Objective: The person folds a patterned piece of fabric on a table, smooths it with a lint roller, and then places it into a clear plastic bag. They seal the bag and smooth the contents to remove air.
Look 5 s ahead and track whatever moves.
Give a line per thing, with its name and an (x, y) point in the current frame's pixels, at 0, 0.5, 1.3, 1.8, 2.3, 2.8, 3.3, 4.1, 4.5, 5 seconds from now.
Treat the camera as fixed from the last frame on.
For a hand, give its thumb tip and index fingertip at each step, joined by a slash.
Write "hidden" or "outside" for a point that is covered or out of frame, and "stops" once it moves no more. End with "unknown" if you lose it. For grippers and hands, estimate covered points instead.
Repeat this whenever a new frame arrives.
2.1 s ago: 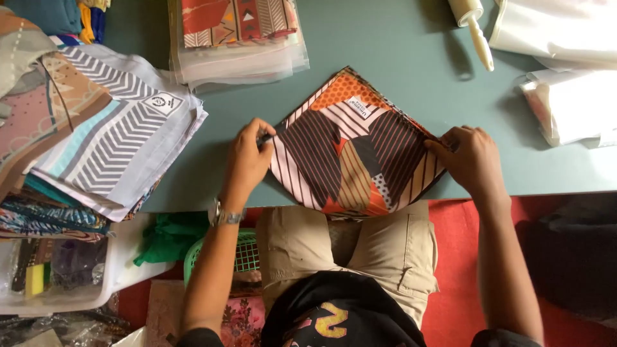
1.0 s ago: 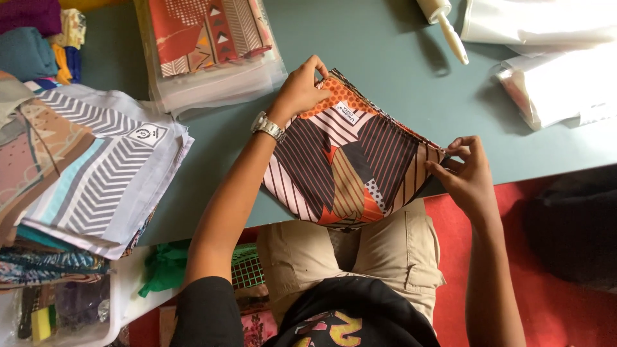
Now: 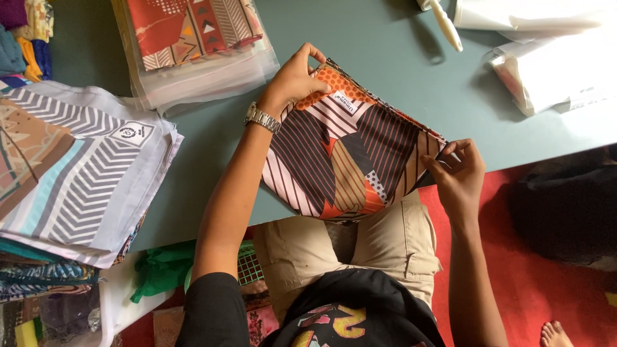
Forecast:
orange, black and pink patterned fabric: (347, 147) (346, 148) (347, 148) (348, 153) (353, 149) (369, 136) (369, 136) (372, 133) (375, 132) (371, 128)
left hand: (327, 89)/(322, 64) (321, 89)/(321, 70) (330, 89)/(334, 71) (322, 91)/(330, 90) (340, 77)/(341, 73) (370, 52)/(375, 42) (374, 52)/(367, 59) (382, 48)/(383, 44) (394, 47)/(397, 34) (418, 89)/(405, 45)
right hand: (425, 157)/(447, 158) (420, 163)/(441, 160) (426, 150)/(433, 138) (432, 157)/(431, 145) (439, 158)/(437, 157) (447, 139)/(456, 139) (451, 141)/(451, 135) (449, 148)/(463, 143) (448, 148)/(466, 154) (418, 168)/(440, 128)

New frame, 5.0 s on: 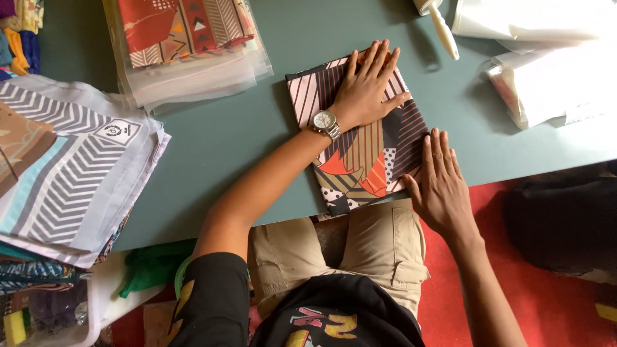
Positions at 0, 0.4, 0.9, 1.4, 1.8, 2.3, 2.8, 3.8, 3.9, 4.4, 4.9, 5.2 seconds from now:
orange, black and pink patterned fabric: (360, 132) (359, 125) (356, 120) (356, 129) (358, 123) stops
left hand: (409, 95)/(398, 48) (413, 101)/(412, 53) (413, 194)/(419, 177) (359, 120)/(357, 99) (329, 90)/(309, 54) (351, 186)/(335, 127) (328, 202)/(318, 149) (316, 200)/(302, 199) (312, 197)/(302, 199) (313, 197)/(302, 200) (314, 198)/(302, 201) (307, 198)/(301, 203)
right hand: (404, 176)/(428, 136) (419, 193)/(421, 150) (425, 188)/(423, 183) (416, 149)/(410, 118) (362, 115)/(375, 58) (374, 179)/(389, 122) (374, 181)/(391, 125) (311, 191)/(313, 190) stops

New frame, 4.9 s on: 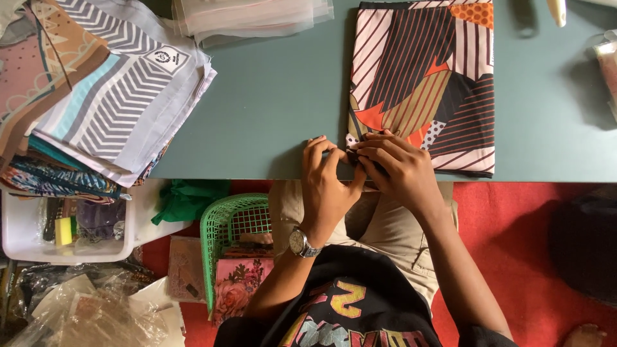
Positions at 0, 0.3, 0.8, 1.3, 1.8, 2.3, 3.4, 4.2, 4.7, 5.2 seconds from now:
white lint roller: (557, 9) (557, 9) (557, 9) (557, 9) (557, 9) (557, 9) (343, 57) (379, 57) (436, 7) (456, 26)
left hand: (358, 164)/(345, 165) (351, 164)/(343, 167) (348, 168)/(341, 171) (343, 181)/(342, 164) (380, 108)/(373, 50) (392, 80)/(382, 16) (357, 163)/(358, 153) (367, 166)/(370, 140) (367, 166)/(370, 146) (366, 166)/(370, 147)
right hand: (358, 155)/(360, 156) (357, 157)/(359, 156) (354, 160)/(355, 158) (350, 175)/(353, 167) (434, 139)/(476, 77) (465, 94)/(491, 33) (358, 132)/(346, 95) (390, 117)/(390, 82) (432, 50)/(436, 5) (443, 73)/(449, 25)

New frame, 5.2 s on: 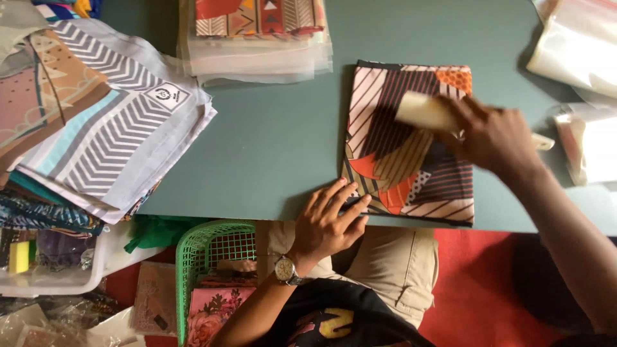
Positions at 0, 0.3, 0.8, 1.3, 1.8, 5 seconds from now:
white lint roller: (461, 120) (497, 128) (480, 243) (549, 172) (546, 175) (572, 177)
right hand: (433, 132)/(439, 92) (476, 132)/(505, 98) (458, 238)/(478, 209) (529, 171)/(558, 152) (522, 179)/(583, 154) unknown

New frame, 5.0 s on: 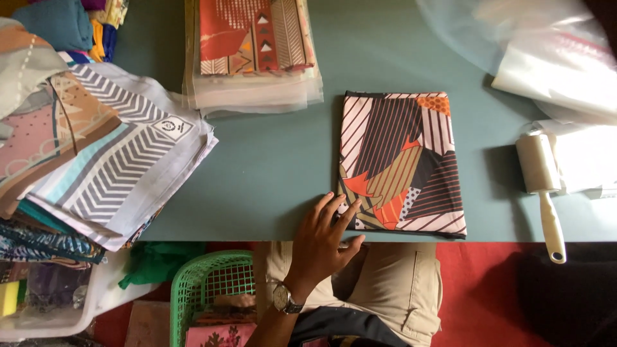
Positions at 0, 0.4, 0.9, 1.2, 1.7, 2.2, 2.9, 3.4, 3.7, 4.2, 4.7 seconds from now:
clear plastic zip bag: hidden (404, 117) (403, 130) (395, 121) (375, 156) (388, 160) (387, 164) (393, 156) (395, 160) (388, 157) (400, 158)
left hand: (362, 235)/(360, 202) (365, 237)/(364, 204) (366, 239)/(365, 205) (369, 237)/(360, 204) (373, 199)/(359, 229) (389, 212)/(385, 219) (386, 218)/(388, 216) (384, 212)/(386, 208) (386, 214)/(387, 211) (381, 209)/(387, 225) (390, 213)/(392, 224)

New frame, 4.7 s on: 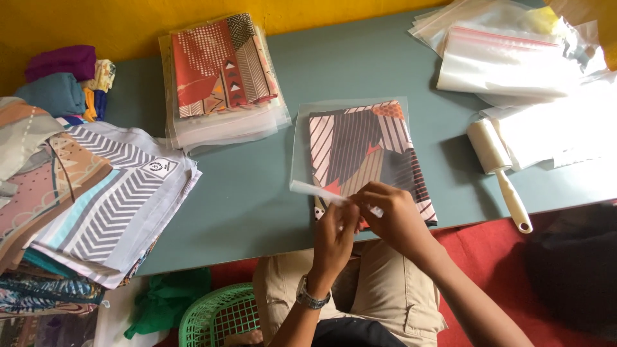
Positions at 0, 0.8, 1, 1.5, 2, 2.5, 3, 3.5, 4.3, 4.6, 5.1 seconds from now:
clear plastic zip bag: (351, 154) (343, 152) (345, 148) (353, 145) (360, 144) (343, 141) (359, 142) (353, 120) (367, 140) (352, 155) (351, 149)
left hand: (352, 203)/(359, 214) (350, 194)/(359, 215) (352, 203)/(352, 225) (321, 199)/(330, 185) (323, 212)/(328, 183) (341, 187)/(292, 161) (332, 205)/(319, 174) (342, 201)/(339, 188) (387, 202)/(382, 162) (420, 158)/(420, 133) (412, 151)/(407, 120)
right hand: (354, 205)/(352, 207) (361, 181)/(354, 185) (366, 173)/(363, 176) (352, 170)/(344, 186) (382, 146)/(360, 138) (357, 176)/(347, 174) (420, 134)/(401, 132) (410, 144)/(399, 149) (407, 187)/(404, 189) (405, 197)/(401, 199) (412, 199)/(416, 194)

